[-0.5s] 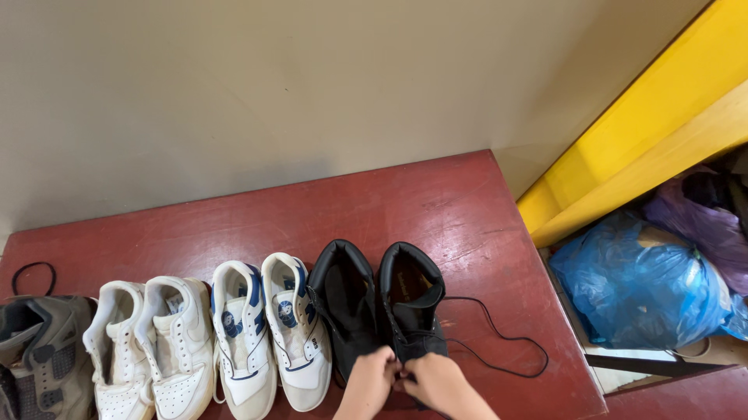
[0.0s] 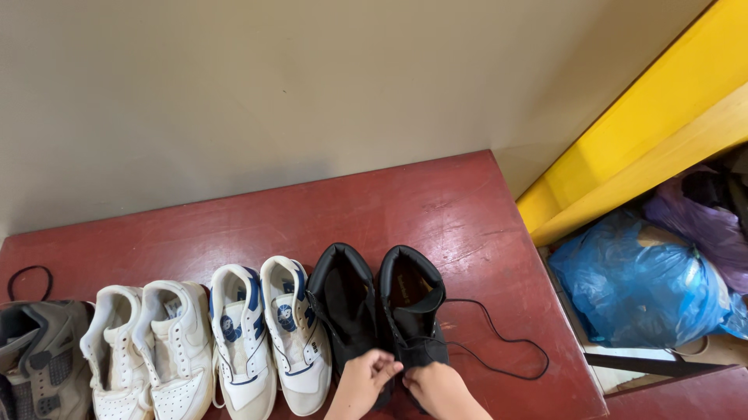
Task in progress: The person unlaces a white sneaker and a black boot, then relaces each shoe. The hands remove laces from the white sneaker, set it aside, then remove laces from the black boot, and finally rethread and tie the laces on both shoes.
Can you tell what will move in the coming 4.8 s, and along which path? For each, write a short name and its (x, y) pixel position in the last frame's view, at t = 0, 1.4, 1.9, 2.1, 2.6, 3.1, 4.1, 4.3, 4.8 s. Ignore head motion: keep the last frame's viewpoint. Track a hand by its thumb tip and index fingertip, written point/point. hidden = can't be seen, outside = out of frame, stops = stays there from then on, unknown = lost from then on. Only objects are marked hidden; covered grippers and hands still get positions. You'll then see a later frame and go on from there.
black shoelace: (497, 345) (475, 331) (464, 325) (458, 334) (453, 326) (440, 332) (452, 323) (482, 321) (464, 325)
left hand: (402, 368)/(394, 364) (404, 352)/(397, 358) (396, 350)/(390, 352) (393, 379)/(385, 375) (378, 370)/(370, 374) (384, 346)/(377, 349) (356, 344)/(346, 328) (395, 347)/(386, 332) (360, 362)/(361, 364)
right hand: (407, 383)/(408, 384) (450, 355)/(449, 351) (438, 338)/(439, 329) (480, 336)/(478, 332) (470, 325)/(472, 322) (449, 332)/(454, 331) (475, 323)/(481, 300) (437, 335)/(439, 327) (483, 317)/(478, 314)

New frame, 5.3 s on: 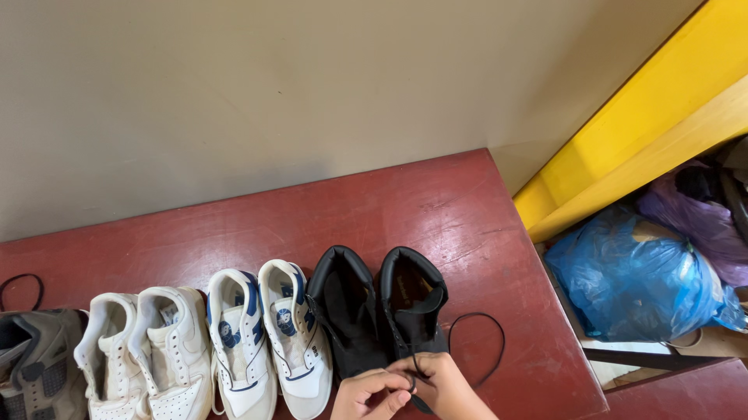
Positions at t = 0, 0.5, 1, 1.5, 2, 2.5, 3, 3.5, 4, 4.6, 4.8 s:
black boot with brown insole: (414, 320) (414, 320) (414, 320) (414, 320) (414, 320) (422, 321) (424, 318) (507, 300) (514, 299) (531, 292) (548, 288)
black shoelace: (450, 354) (431, 351) (399, 350) (382, 359) (391, 351) (393, 346) (405, 342) (479, 329) (477, 340) (482, 329) (483, 330)
left hand: (402, 391)/(402, 384) (417, 393)/(427, 349) (333, 335)/(345, 337) (358, 337)/(368, 316) (394, 371)/(382, 327) (400, 361)/(395, 342) (423, 353)/(410, 332) (493, 334)/(482, 303) (472, 317)/(456, 312) (466, 306)/(461, 305) (459, 315)/(454, 319)
right hand: (405, 377)/(394, 364) (412, 334)/(397, 339) (451, 351)/(441, 343) (373, 384)/(371, 346) (413, 336)/(400, 341) (420, 355)/(451, 309) (423, 360)/(447, 311) (500, 342)/(524, 297) (503, 346)/(534, 305) (515, 343)/(559, 298) (529, 326)/(579, 305)

